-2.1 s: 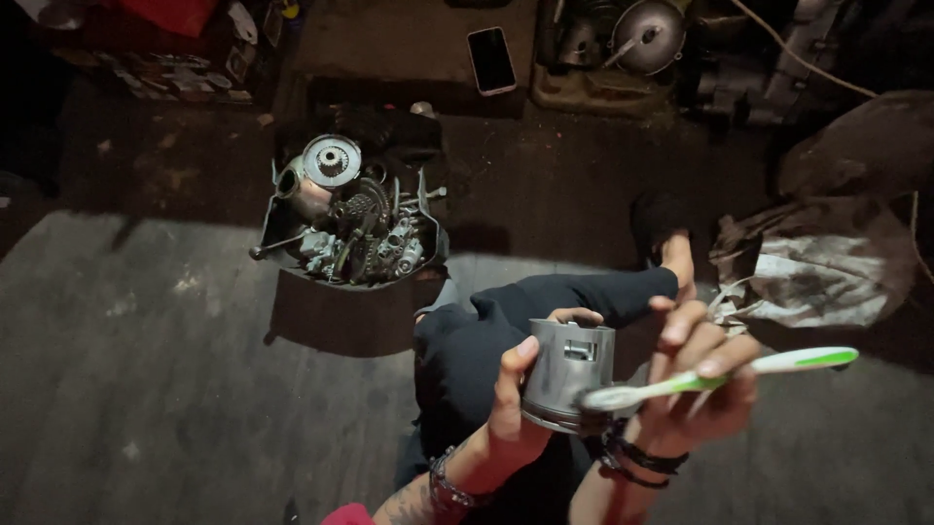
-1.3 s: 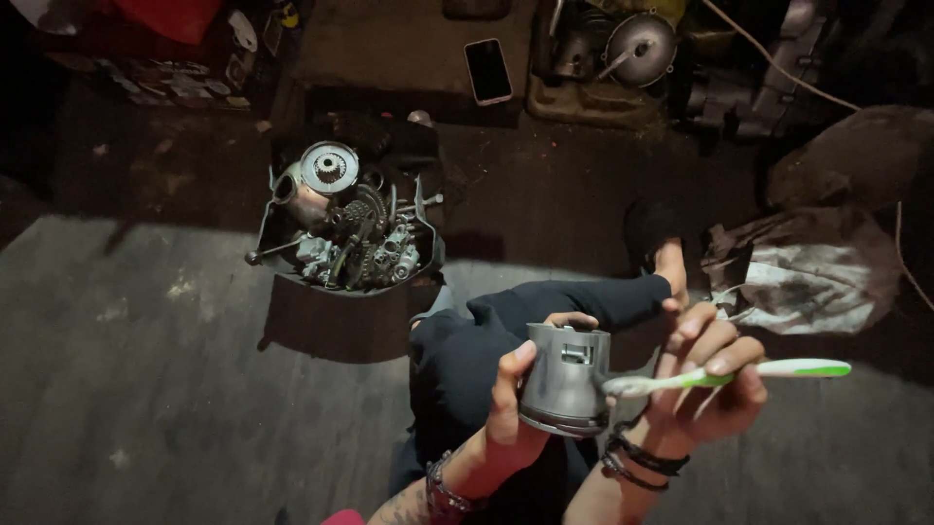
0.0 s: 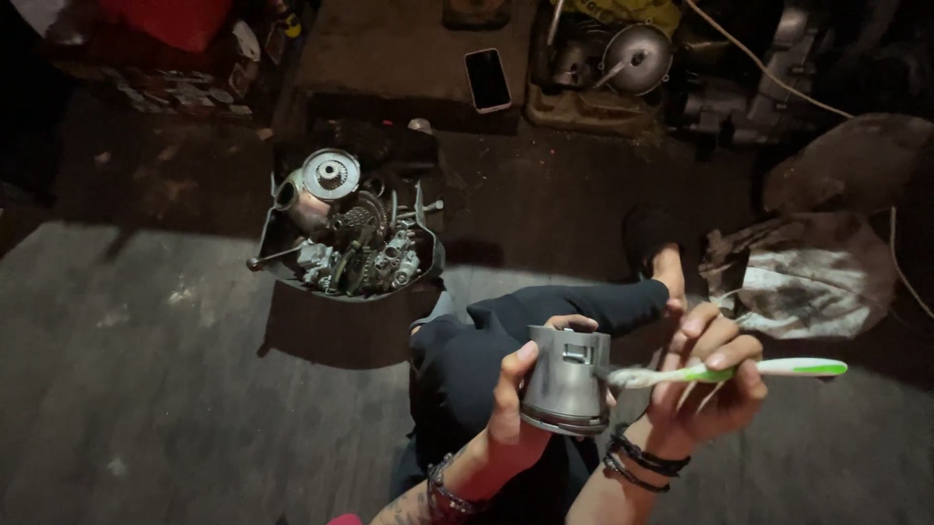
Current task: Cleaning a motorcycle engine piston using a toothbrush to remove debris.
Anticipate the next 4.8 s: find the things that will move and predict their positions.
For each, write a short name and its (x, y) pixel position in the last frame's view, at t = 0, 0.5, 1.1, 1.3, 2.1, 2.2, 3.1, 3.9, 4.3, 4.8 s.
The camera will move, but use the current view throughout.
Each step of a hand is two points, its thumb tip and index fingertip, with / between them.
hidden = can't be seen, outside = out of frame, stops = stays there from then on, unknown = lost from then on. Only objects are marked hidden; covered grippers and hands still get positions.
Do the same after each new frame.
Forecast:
silver metal piston: (566, 379) (597, 376) (585, 372) (600, 369) (576, 364) (586, 367) (570, 365) (578, 362) stops
green and white toothbrush: (725, 372) (727, 366) (700, 362) (719, 362) (695, 354) (720, 359) (741, 355) (713, 359) (715, 348) (718, 344)
left hand: (533, 347)/(590, 320) (581, 354)/(603, 317) (556, 347)/(597, 314) (569, 346)/(611, 314) (538, 326)/(595, 304) (554, 336)/(603, 310) (525, 328)/(595, 301) (533, 325)/(599, 299) stops
right hand: (751, 363)/(715, 372) (754, 352)/(717, 363) (723, 356)/(687, 368) (745, 358)/(711, 368) (725, 344)/(688, 353) (743, 347)/(713, 358) (771, 345)/(740, 353) (743, 349)/(699, 363) (750, 352)/(705, 350) (753, 346)/(708, 348)

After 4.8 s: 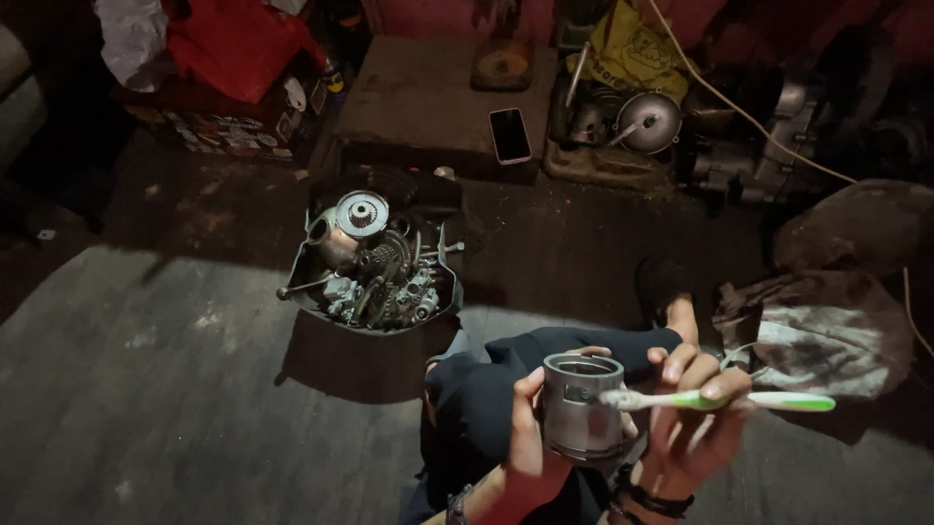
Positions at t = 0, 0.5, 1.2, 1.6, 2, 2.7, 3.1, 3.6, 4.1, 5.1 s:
silver metal piston: (584, 407) (584, 406) (586, 407) (586, 407) (583, 405) (582, 405) (595, 413) (593, 410) (599, 412) outside
green and white toothbrush: (717, 400) (705, 403) (704, 397) (707, 409) (699, 411) (706, 415) (712, 396) (712, 386) (723, 392) outside
left hand: (545, 372)/(606, 349) (544, 370)/(606, 349) (548, 370)/(607, 348) (544, 370)/(606, 348) (540, 366)/(603, 348) (541, 368)/(603, 347) (562, 373)/(626, 358) (555, 369)/(615, 355) (562, 375)/(626, 358) outside
right hand: (749, 403)/(706, 402) (735, 408)/(691, 404) (740, 400)/(690, 397) (747, 407)/(693, 413) (732, 409)/(683, 413) (737, 407)/(695, 424) (749, 400)/(706, 395) (741, 390)/(704, 386) (756, 388)/(720, 393) outside

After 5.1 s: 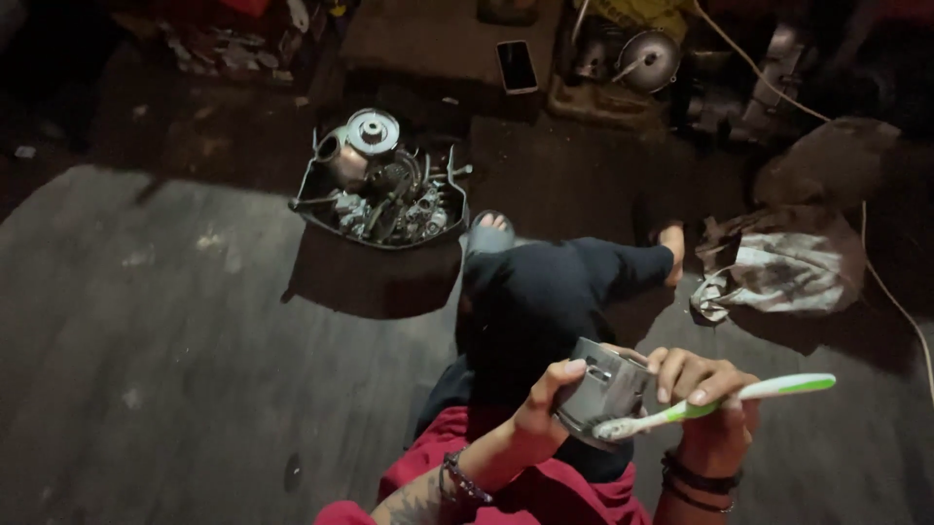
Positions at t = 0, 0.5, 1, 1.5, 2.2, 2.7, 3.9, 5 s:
silver metal piston: (601, 391) (601, 462) (595, 442) (598, 213) (541, 205) (525, 203) (532, 201) (536, 204)
green and white toothbrush: (712, 404) outside outside (667, 235) (617, 233) (611, 240) (617, 207) (620, 216)
left hand: (573, 366)/(632, 358) (574, 428)/(641, 427) (574, 407)/(641, 407) (559, 190)/(600, 188) (520, 186)/(543, 177) (502, 188)/(525, 175) (503, 182)/(526, 169) (520, 190)/(539, 185)
right hand: (734, 406)/(697, 404) outside outside (710, 263)/(689, 236) (623, 235)/(617, 238) (613, 239)/(615, 249) (618, 210)/(603, 211) (611, 213)/(634, 224)

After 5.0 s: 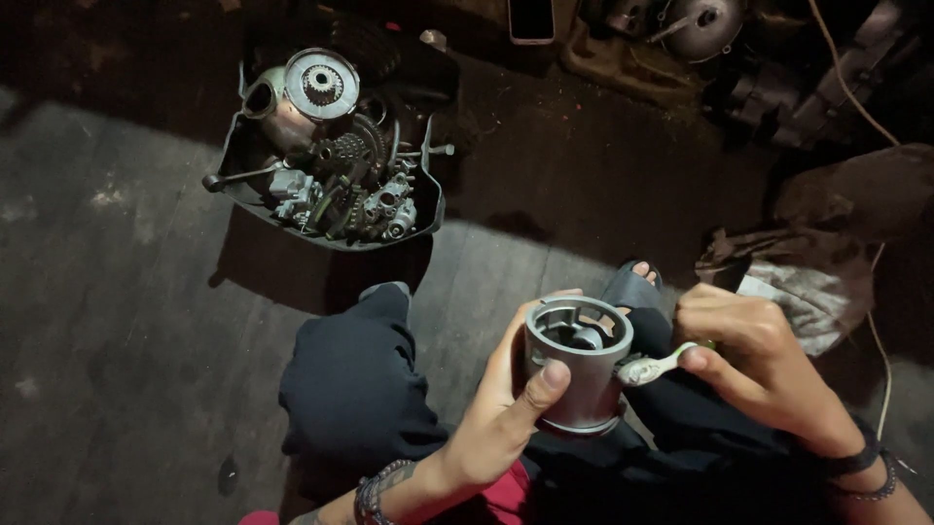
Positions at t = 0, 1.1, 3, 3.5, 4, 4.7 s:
silver metal piston: (578, 365) (561, 377) (447, 381) (416, 340) (488, 350) (684, 376)
green and white toothbrush: (683, 354) (669, 385) hidden hidden hidden outside
left hand: (563, 367)/(579, 299) (518, 340)/(584, 310) (373, 380)/(420, 342) (365, 337)/(400, 296) unknown
right hand: (674, 356)/(697, 364) (652, 421)/(671, 379) (500, 418)/(493, 408) unknown

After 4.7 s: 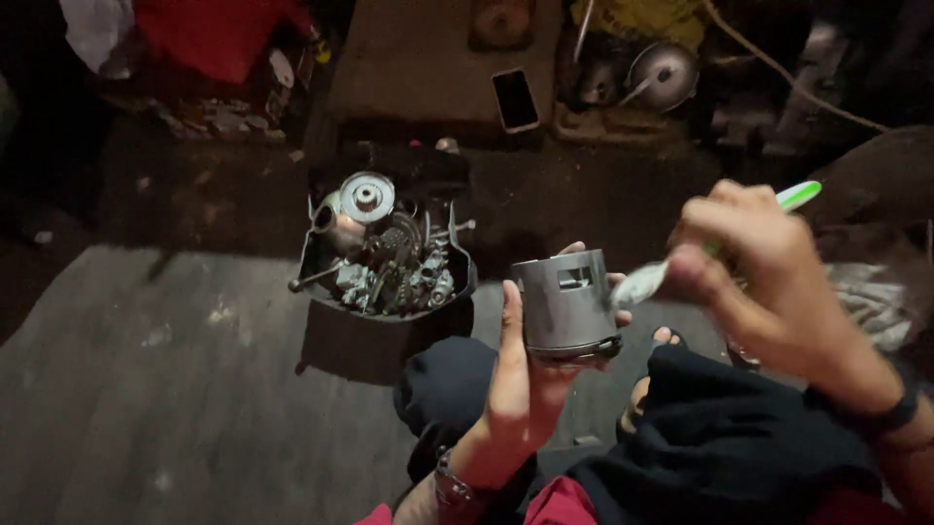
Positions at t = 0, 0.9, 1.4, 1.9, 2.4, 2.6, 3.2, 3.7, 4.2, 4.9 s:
silver metal piston: (566, 306) (572, 337) (575, 335) (569, 322) (564, 316) (565, 317) (569, 321) (566, 320) (555, 318) (557, 316)
green and white toothbrush: (715, 244) (689, 273) (666, 304) (700, 257) (670, 297) (695, 265) (673, 307) (696, 264) (695, 274) (685, 278)
left hand: (502, 280)/(577, 244) (573, 331)/(564, 289) (547, 311)/(573, 284) (563, 316)/(558, 277) (562, 322)/(568, 285) (562, 320)/(568, 284) (561, 317)/(576, 289) (535, 308)/(571, 283) (534, 313)/(555, 275) (520, 301)/(555, 276)
right hand: (669, 254)/(687, 263) (635, 343)/(661, 300) (622, 380)/(648, 325) (643, 327)/(675, 289) (624, 369)/(650, 318) (637, 343)/(667, 301) (628, 380)/(652, 328) (636, 342)/(668, 301) (643, 329)/(672, 297) (640, 358)/(663, 310)

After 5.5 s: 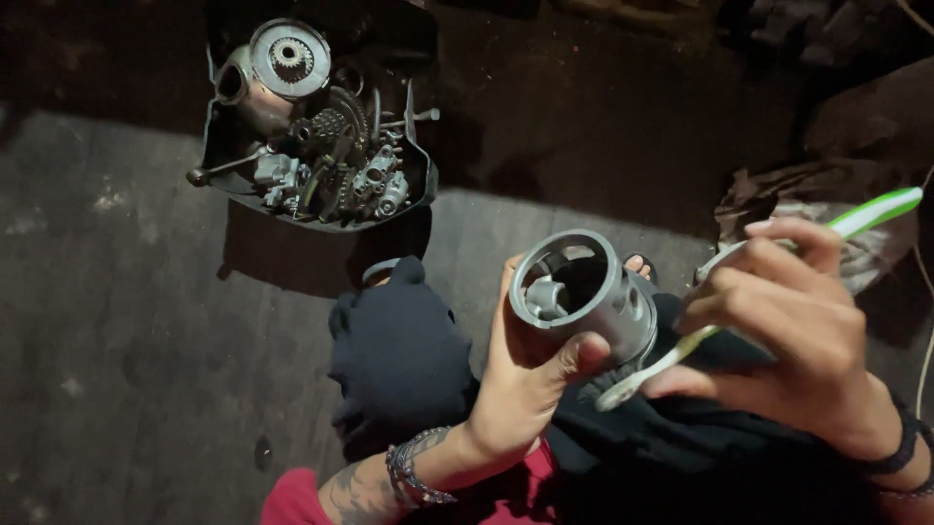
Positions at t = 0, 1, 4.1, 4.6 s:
silver metal piston: (584, 302) (589, 320) hidden (570, 377)
green and white toothbrush: (752, 299) (790, 302) (625, 103) (687, 395)
left hand: (598, 348)/(579, 258) (595, 363)/(609, 270) unknown
right hand: (645, 383)/(694, 331) (674, 384)/(727, 330) (604, 131)/(599, 114) (692, 388)/(688, 390)

